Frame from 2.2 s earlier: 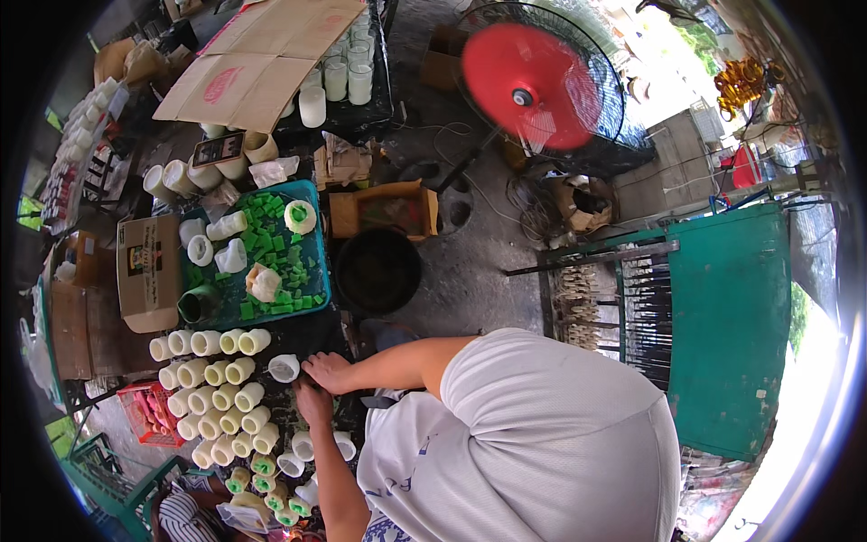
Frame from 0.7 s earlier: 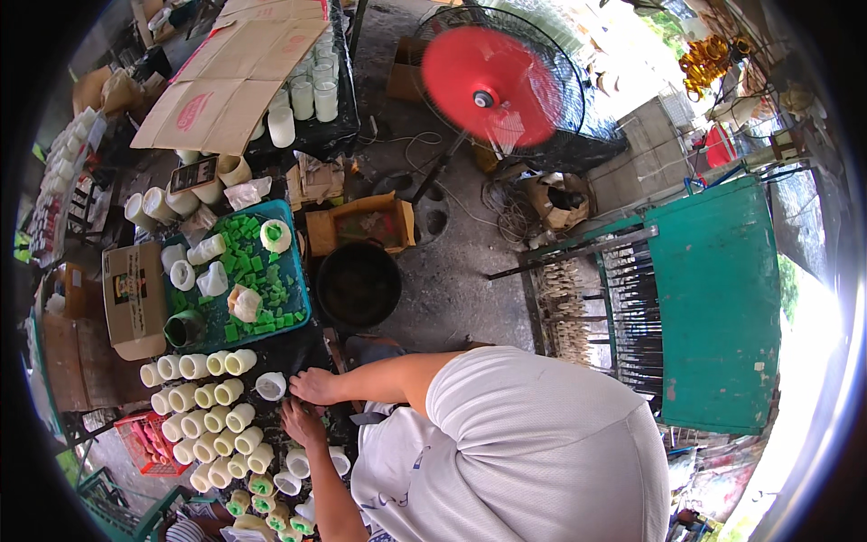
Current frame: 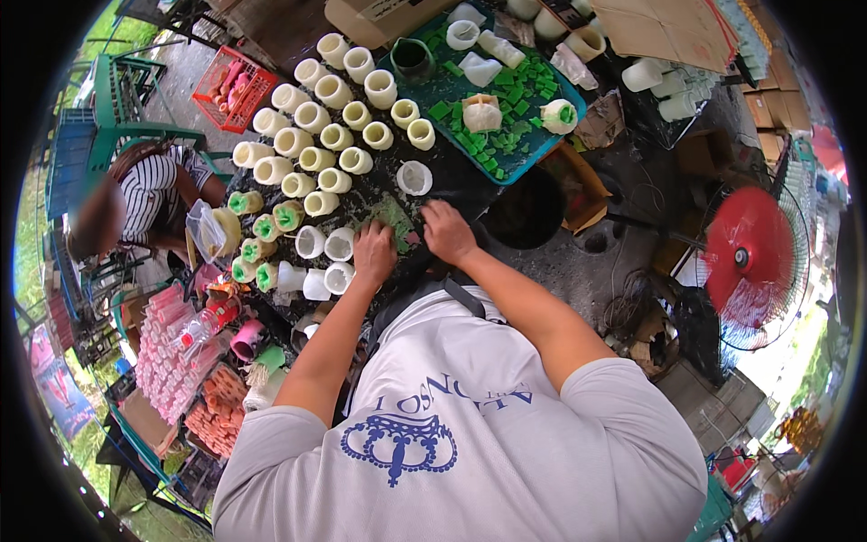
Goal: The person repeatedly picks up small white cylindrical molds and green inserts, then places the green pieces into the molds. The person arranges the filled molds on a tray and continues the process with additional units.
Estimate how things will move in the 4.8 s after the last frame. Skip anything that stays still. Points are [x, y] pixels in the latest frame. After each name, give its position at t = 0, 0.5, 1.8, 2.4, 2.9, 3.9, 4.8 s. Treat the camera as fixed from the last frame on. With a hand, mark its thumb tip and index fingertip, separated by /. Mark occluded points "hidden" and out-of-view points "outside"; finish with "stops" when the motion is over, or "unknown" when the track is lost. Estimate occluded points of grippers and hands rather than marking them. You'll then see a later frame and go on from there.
white cylindrical mold: [415, 178] [415, 178] [415, 178] [415, 178] [415, 178] [415, 178] [439, 171]
left hand: [391, 241]/[391, 231] [412, 210]/[410, 201] [416, 231]/[411, 224] [395, 236]/[395, 227] [406, 189]/[398, 175] [407, 190]/[403, 175] [410, 195]/[409, 176]
right hand: [424, 226]/[422, 209] [427, 215]/[425, 197] [436, 218]/[442, 205] [435, 214]/[439, 193] [431, 203]/[437, 194] [435, 199]/[442, 196] [457, 169]/[464, 165]

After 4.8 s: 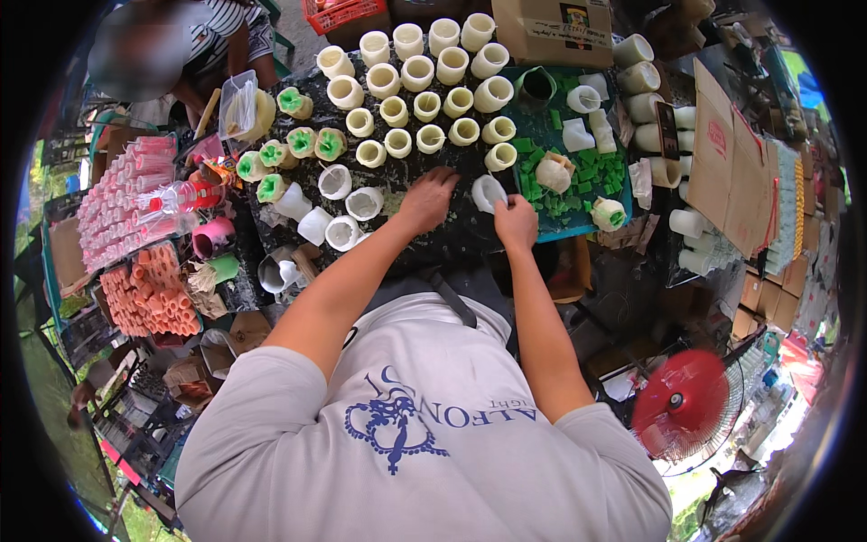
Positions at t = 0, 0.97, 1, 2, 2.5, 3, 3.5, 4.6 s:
white cylindrical mold: [365, 243] [365, 243] [365, 243] [365, 243] [365, 243] [365, 243] [374, 246] [383, 248]
left hand: [446, 196]/[455, 178] [407, 227]/[411, 222] [408, 226]/[412, 221] [438, 222]/[444, 211] [424, 230]/[430, 217] [409, 232]/[413, 216] [373, 259]/[363, 232] [376, 260]/[372, 251]
right hand: [500, 201]/[505, 200] [465, 206]/[475, 184] [465, 205]/[476, 184] [466, 222]/[478, 218] [470, 223]/[482, 218] [472, 223]/[480, 226] [426, 223]/[428, 216] [396, 230]/[387, 201]

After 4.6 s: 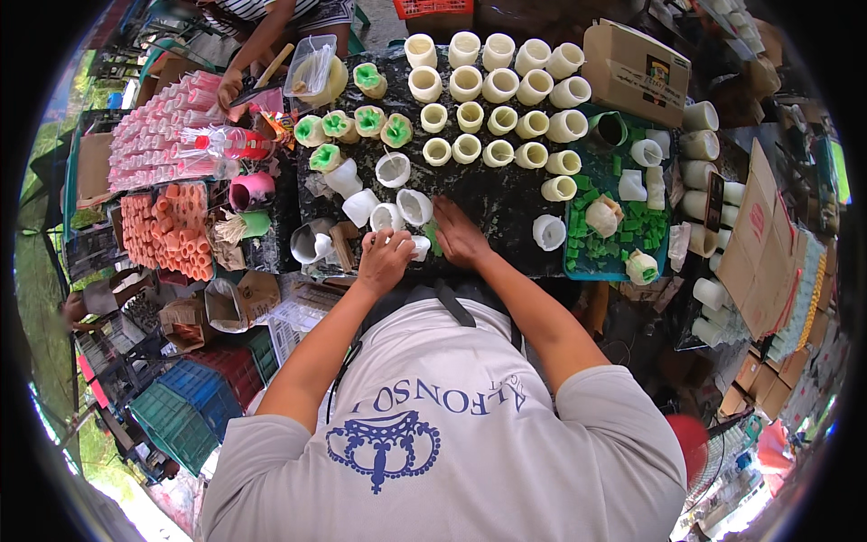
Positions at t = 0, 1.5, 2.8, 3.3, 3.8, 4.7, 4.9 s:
white cylindrical mold: [419, 247] [458, 202] [519, 212] [518, 206] [518, 206] [509, 189] [525, 192]
white cylindrical mold: [413, 207] [413, 207] [413, 207] [412, 212] [472, 197] stops
white cylindrical mold: [386, 218] [386, 218] [386, 218] [396, 216] [406, 219] [454, 188] [456, 188]
left hand: [411, 257]/[410, 247] [454, 205]/[453, 190] [511, 223]/[518, 200] [405, 237]/[395, 203] [411, 232]/[406, 210] [449, 204]/[462, 173] [449, 204]/[461, 171]
right hand: [437, 232]/[435, 201] [484, 212]/[495, 199] [477, 247]/[482, 238] [421, 231]/[414, 190] [465, 213]/[477, 181] [515, 200]/[510, 177] [491, 212]/[480, 186]

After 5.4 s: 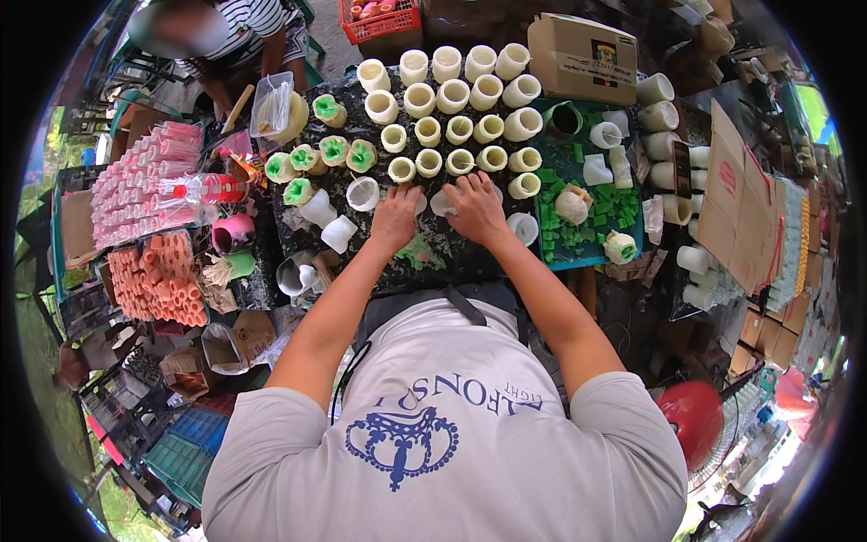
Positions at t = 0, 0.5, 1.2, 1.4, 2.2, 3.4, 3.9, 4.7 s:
white squarish soft mold: [597, 169] [597, 169] [597, 169] [597, 169] [595, 165] [432, 248] [409, 251] [356, 237]
left hand: [410, 216]/[420, 189] [418, 220]/[421, 190] [481, 220]/[485, 180] [480, 216]/[485, 187] [478, 231]/[474, 202] [408, 228]/[443, 229] [391, 238]/[423, 233] [333, 227]/[348, 222]
right hand: [453, 215]/[446, 190] [455, 219]/[457, 185] [509, 236]/[521, 208] [509, 239]/[519, 205] [592, 169]/[603, 175] [449, 255]/[452, 250] [416, 265]/[419, 261] [416, 241]/[422, 238]

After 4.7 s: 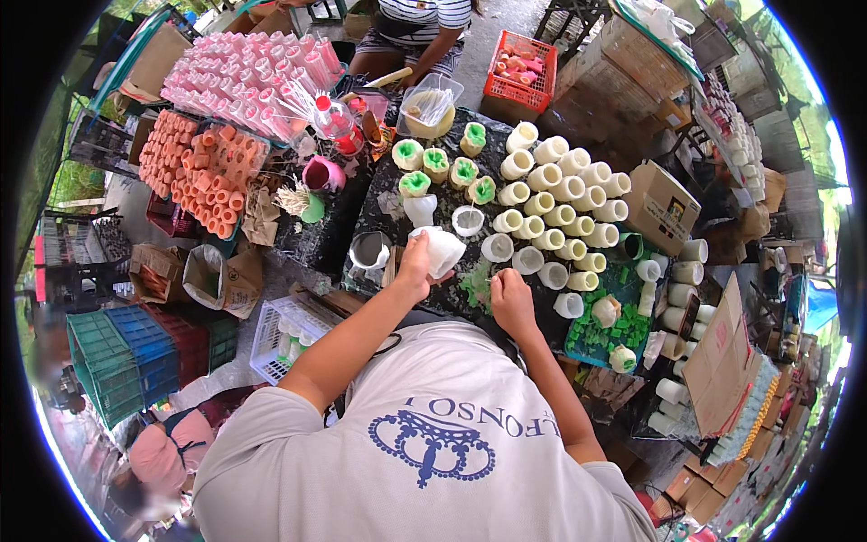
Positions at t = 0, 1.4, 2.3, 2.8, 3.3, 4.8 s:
white squarish soft mold: [439, 251] [483, 288] [482, 282] [480, 287] [513, 335] [501, 280]
left hand: [423, 231]/[435, 235] [481, 277]/[477, 267] [309, 190]/[307, 185] [296, 180]/[291, 181] [286, 182]/[284, 178] [335, 155]/[341, 159]
right hand: [492, 281]/[496, 281] [479, 293]/[487, 288] [481, 288]/[487, 282] [475, 294]/[487, 287] [509, 336]/[512, 335] [504, 282]/[504, 276]

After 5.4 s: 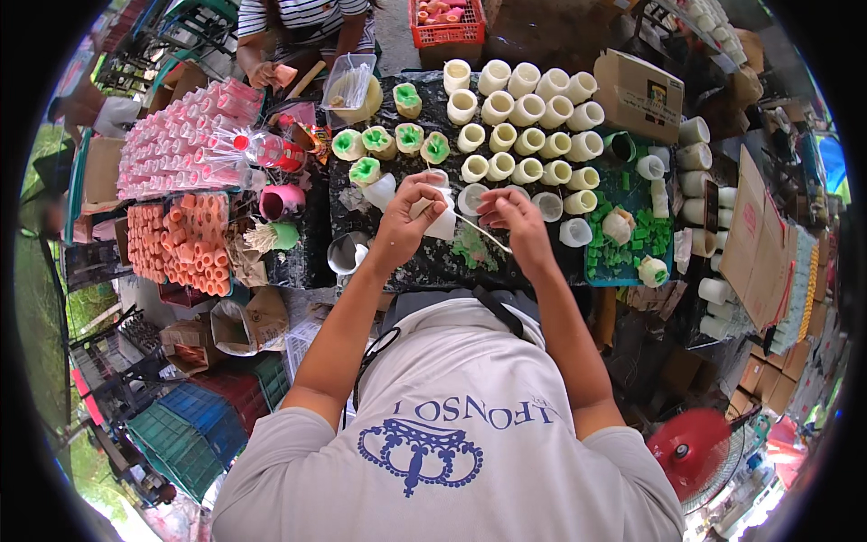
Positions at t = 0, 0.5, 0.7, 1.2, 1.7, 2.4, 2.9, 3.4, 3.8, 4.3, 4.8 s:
white squarish soft mold: [436, 214] [448, 218] [454, 223] [461, 248] [452, 241] [473, 241] [489, 256] [492, 281] stops
thin white candle wick: [481, 232] [476, 224] [489, 222] hidden hidden [516, 237] [528, 254] [526, 267] [526, 281] [526, 283] hidden
left hand: [444, 207]/[443, 207] [460, 224]/[436, 199] [445, 213]/[448, 190] [450, 218]/[465, 215] [449, 227]/[461, 218] [475, 218]/[483, 203] [496, 264]/[495, 232] [505, 296]/[500, 264] [497, 287]/[506, 266] [490, 286]/[510, 263] [511, 312]/[529, 244]
right hand: [491, 199]/[477, 201] [479, 229]/[482, 231] [498, 226]/[497, 227] [479, 234]/[474, 238] [486, 235]/[485, 233] [525, 251]/[531, 248] [533, 266]/[541, 259] [538, 276]/[547, 267] [535, 290]/[546, 282] [535, 292]/[545, 284] [522, 290]/[528, 276]

